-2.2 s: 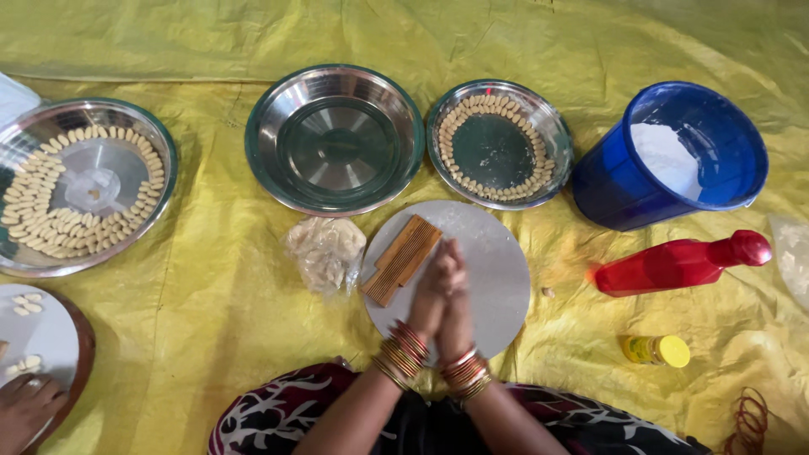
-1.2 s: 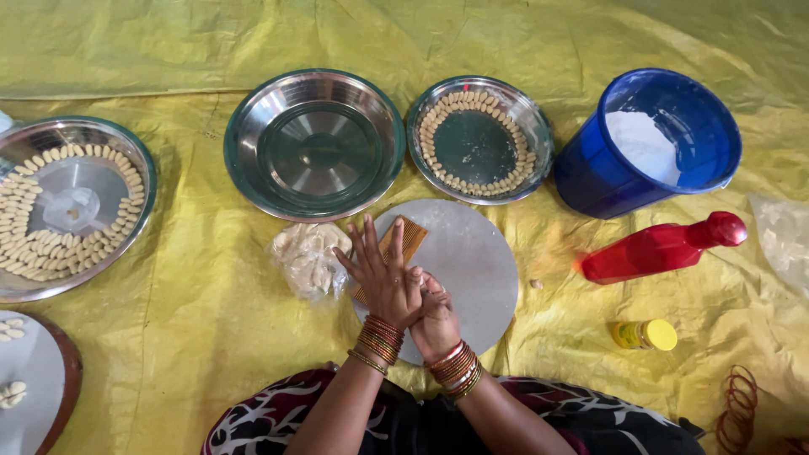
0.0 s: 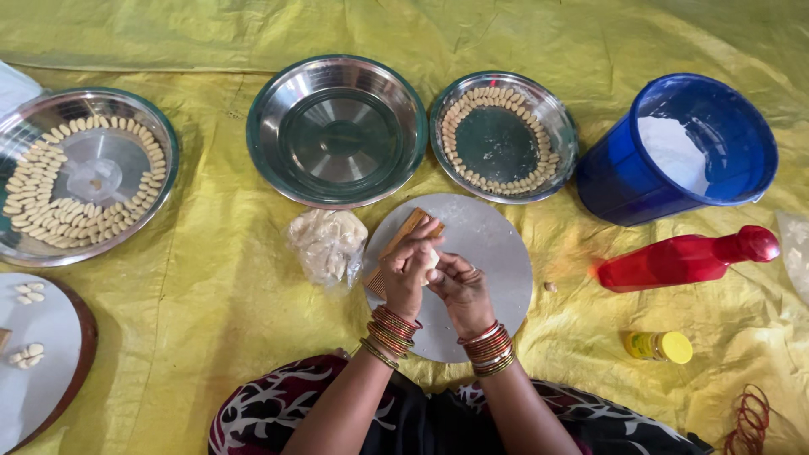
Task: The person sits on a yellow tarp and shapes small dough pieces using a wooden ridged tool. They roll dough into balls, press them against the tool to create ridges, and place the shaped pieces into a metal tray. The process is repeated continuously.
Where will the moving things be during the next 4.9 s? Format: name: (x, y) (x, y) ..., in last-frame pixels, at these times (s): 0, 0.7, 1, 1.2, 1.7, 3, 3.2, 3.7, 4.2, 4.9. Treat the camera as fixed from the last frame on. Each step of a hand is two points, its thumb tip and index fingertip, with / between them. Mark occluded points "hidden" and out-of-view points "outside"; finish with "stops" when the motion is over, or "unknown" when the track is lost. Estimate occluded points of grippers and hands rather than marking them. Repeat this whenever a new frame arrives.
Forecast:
wooden ridged paddle: (401, 246) (401, 246) (401, 246) (401, 246) (401, 246) (401, 246) (401, 246) (414, 247) (439, 263) (448, 261)
large dough lump: (429, 263) (411, 274) (432, 271) (448, 271) (444, 286) (411, 279) (412, 279) hidden hidden (431, 296)
small dough piece: hidden hidden hidden hidden hidden (488, 245) (493, 247) (493, 247) (490, 246) (474, 283)
left hand: (427, 246)/(438, 235) (397, 230)/(400, 264) (428, 245)/(415, 204) (448, 258)/(446, 219) (448, 255)/(458, 226) (410, 258)/(416, 243) (422, 246)/(415, 243) (398, 284)/(387, 253) (405, 285)/(408, 262) (449, 267)/(451, 282)
right hand: (435, 274)/(433, 256) (418, 285)/(418, 282) (454, 270)/(448, 262) (468, 269)/(456, 251) (460, 282)/(452, 262) (503, 242)/(490, 237) (497, 243)/(493, 239) (494, 244)/(487, 242) (492, 244)/(484, 244) (458, 279)/(455, 266)

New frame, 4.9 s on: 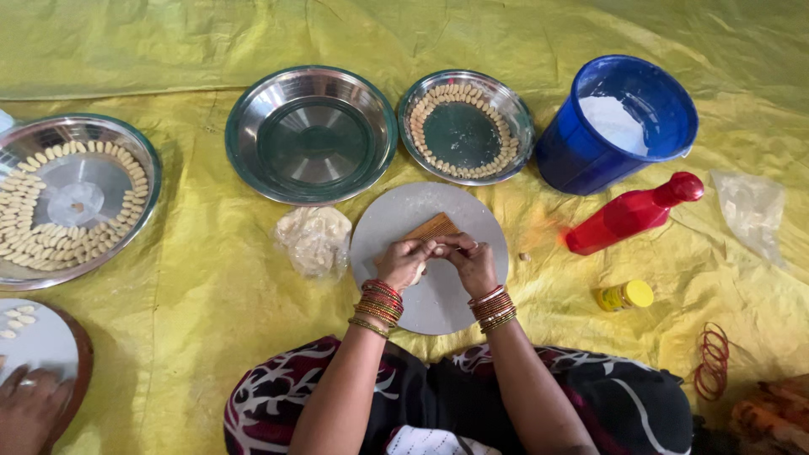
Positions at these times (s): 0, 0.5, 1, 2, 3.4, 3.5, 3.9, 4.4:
wooden ridged paddle: (427, 234) (427, 234) (427, 234) (415, 247) (424, 248) stops
large dough lump: (417, 272) (428, 288) hidden hidden hidden hidden (387, 298) (397, 287)
small dough piece: (454, 253) (445, 279) (475, 231) (457, 221) (459, 252) (458, 250) hidden hidden
left hand: (431, 243)/(434, 257) (444, 273)/(439, 281) (432, 265)/(425, 274) (385, 246)/(376, 237) (400, 293)/(381, 261) (400, 293)/(382, 262) (412, 287)/(389, 257) (409, 251)/(404, 270)
right hand: (439, 250)/(435, 239) (448, 283)/(444, 273) (475, 236)/(478, 228) (466, 215)/(460, 217) (460, 254)/(458, 248) (462, 251)/(459, 245) (474, 235)/(474, 236) (458, 231)/(456, 229)

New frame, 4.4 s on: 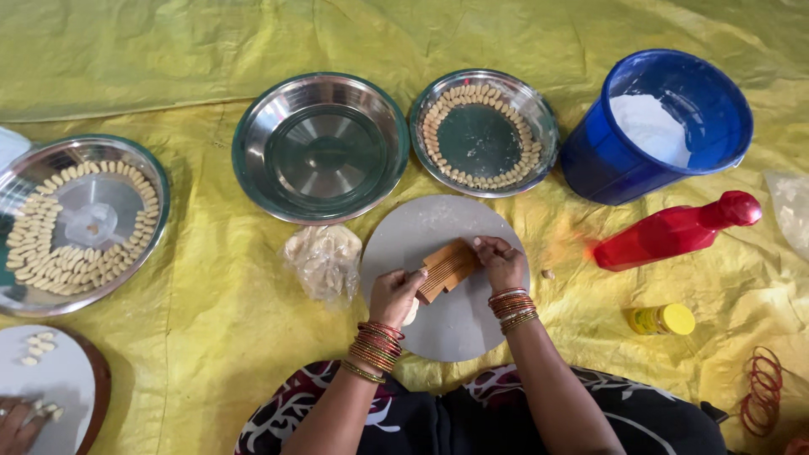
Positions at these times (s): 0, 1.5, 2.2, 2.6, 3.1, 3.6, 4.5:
wooden ridged paddle: (444, 268) (427, 261) (436, 263) (439, 267) (438, 266) (434, 268) (438, 258)
large dough lump: (411, 311) (400, 308) (396, 311) (395, 314) (389, 311) (381, 309) (397, 291)
small dough piece: hidden (443, 260) (450, 262) (452, 263) (453, 264) (466, 262) (504, 235)
left hand: (423, 272)/(418, 292) (409, 268)/(400, 287) (407, 270)/(395, 291) (406, 273)/(393, 294) (403, 272)/(392, 288) (399, 270)/(384, 286) (389, 245)/(404, 251)
right hand: (480, 244)/(477, 242) (442, 266)/(445, 264) (454, 265)/(454, 265) (457, 265)/(459, 264) (459, 256)/(457, 254) (470, 263)/(469, 258) (465, 257)/(458, 244)

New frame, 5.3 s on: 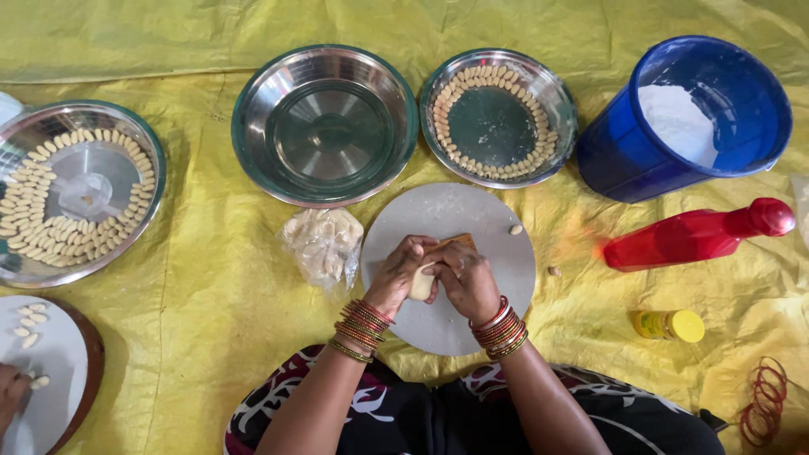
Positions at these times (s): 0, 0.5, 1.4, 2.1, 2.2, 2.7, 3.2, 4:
wooden ridged paddle: (453, 245) (453, 245) (453, 245) (440, 259) (439, 259) (442, 256) (431, 255) (429, 255)
large dough lump: (422, 282) (421, 279) (388, 276) hidden hidden hidden (373, 253) (374, 253)
small dough piece: hidden hidden (492, 226) (504, 223) (506, 220) (484, 231) (464, 241) (450, 247)
left hand: (416, 246)/(436, 244) (433, 251)/(431, 239) (423, 262)/(406, 245) (390, 287)/(386, 253) (384, 284)/(385, 257) (405, 289)/(387, 256) (400, 252)/(390, 251) (401, 249)/(389, 249)
right hand: (438, 265)/(427, 258) (441, 259)/(431, 252) (494, 229)/(491, 220) (507, 221)/(502, 219) (511, 219)/(504, 221) (512, 220)/(507, 220) (465, 242)/(463, 238) (449, 247)/(454, 243)

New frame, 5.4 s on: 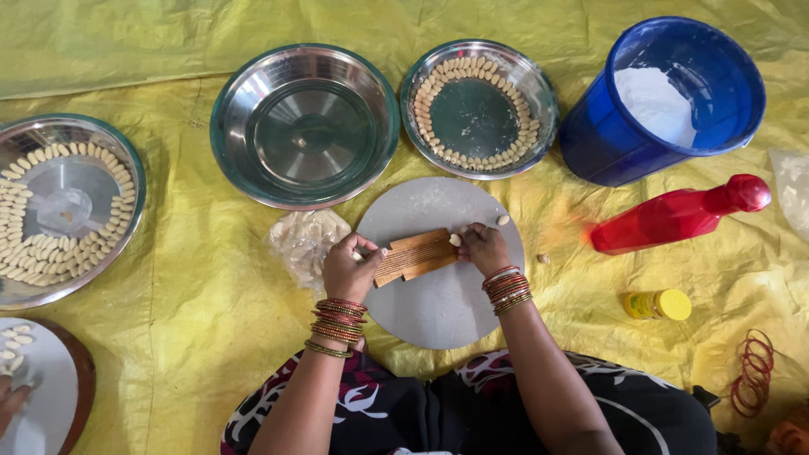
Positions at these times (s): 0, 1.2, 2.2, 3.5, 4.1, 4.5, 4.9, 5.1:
large dough lump: (356, 255) hidden hidden (409, 277) (393, 273) (384, 265) (378, 263) (375, 261)
small dough piece: (455, 239) (508, 227) stops
small dough piece: hidden hidden hidden hidden (458, 234) (465, 231) (475, 228) (481, 229)
left hand: (385, 250)/(373, 253) (386, 267)/(373, 257) (384, 268)/(372, 257) (413, 255)/(428, 252) (402, 262)/(399, 228) (400, 263)/(395, 253) (382, 285)/(378, 254) (382, 286)/(375, 260)
right hand: (464, 233)/(456, 236) (521, 222)/(521, 227) (518, 225)/(517, 229) (424, 268)/(414, 258) (461, 239)/(463, 226) (471, 235)/(463, 228) (479, 225)/(474, 226) (488, 217)/(480, 225)

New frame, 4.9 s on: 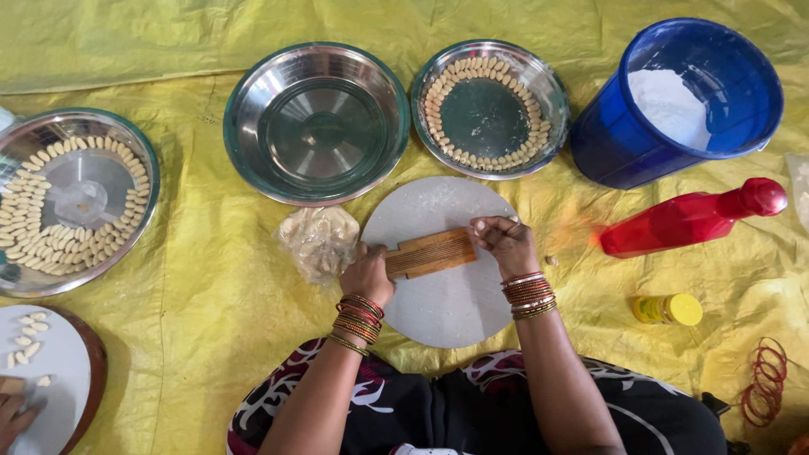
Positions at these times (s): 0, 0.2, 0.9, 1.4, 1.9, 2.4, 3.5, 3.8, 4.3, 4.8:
wooden ridged paddle: (431, 253) (432, 254) (415, 245) (409, 244) stops
large dough lump: (383, 258) (380, 256) (368, 251) (370, 253) (371, 252) (374, 252) (370, 251) stops
small dough piece: (480, 225) (486, 226) (469, 239) (469, 235) (461, 236) (431, 245) (439, 241) (442, 240) (446, 240) (439, 241)
left hand: (387, 281)/(383, 250) (386, 281)/(380, 255) (394, 247)/(381, 240) stops
right hand: (485, 222)/(479, 223) (493, 215)/(485, 223) (471, 235)/(467, 232) (471, 235)/(467, 230) (465, 239)/(463, 230) (432, 246)/(430, 238) (442, 243)/(442, 235) (443, 240)/(447, 238) (455, 241)/(453, 240) (438, 243)/(444, 236)

